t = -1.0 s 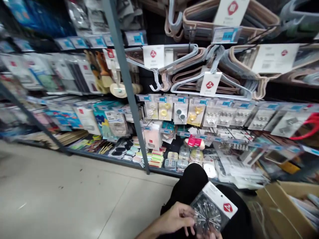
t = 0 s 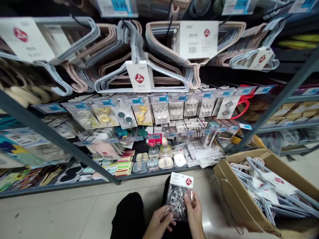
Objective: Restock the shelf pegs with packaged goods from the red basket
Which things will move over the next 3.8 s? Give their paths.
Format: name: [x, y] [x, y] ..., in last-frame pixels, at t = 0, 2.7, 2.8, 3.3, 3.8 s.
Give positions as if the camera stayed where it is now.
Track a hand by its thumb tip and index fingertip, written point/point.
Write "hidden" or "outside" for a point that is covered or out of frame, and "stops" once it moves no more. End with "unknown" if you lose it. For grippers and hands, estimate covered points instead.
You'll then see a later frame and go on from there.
clear packet of metal clips with white header card: [179, 196] [186, 204] [183, 187] [184, 149] [186, 141]
right hand: [185, 196]/[187, 191] [193, 204]/[193, 202] [191, 188]/[190, 186] [191, 140]/[192, 141] [192, 134]/[192, 135]

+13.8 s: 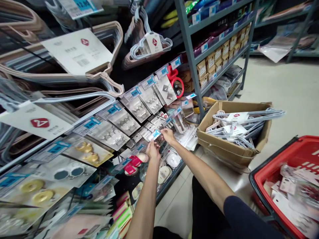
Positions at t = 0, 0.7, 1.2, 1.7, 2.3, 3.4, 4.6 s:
clear packet of metal clips with white header card: hidden hidden hidden outside [172, 203] [169, 174] [157, 141]
right hand: [162, 130]/[160, 131] [307, 192]/[310, 191] unknown

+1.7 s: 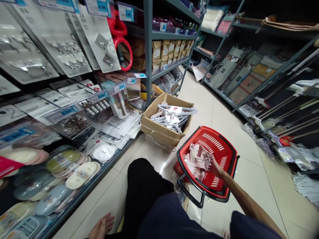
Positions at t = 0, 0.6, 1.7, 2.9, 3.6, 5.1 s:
clear packet of metal clips with white header card: [202, 159] [99, 203] [104, 166] [79, 124] [80, 126] [77, 128]
left hand: [109, 215]/[111, 215] [103, 198]/[101, 195] [82, 173]/[84, 170] [60, 121]/[61, 119] [55, 119]/[54, 122] [51, 117]/[52, 123]
right hand: [211, 155]/[205, 159] outside/[116, 190] [105, 153]/[109, 155] [73, 104]/[77, 106] [75, 107]/[77, 107] [70, 105]/[72, 107]

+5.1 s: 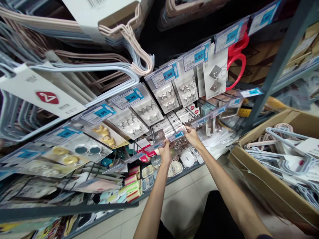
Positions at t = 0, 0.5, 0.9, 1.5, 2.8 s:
left hand: [170, 137]/[170, 139] [171, 138]/[170, 140] [170, 138]/[169, 139] [169, 136]/[169, 137] [183, 236]/outside
right hand: [180, 129]/[180, 128] [179, 129]/[179, 128] [180, 128]/[180, 128] [179, 128]/[179, 128] outside/[218, 228]

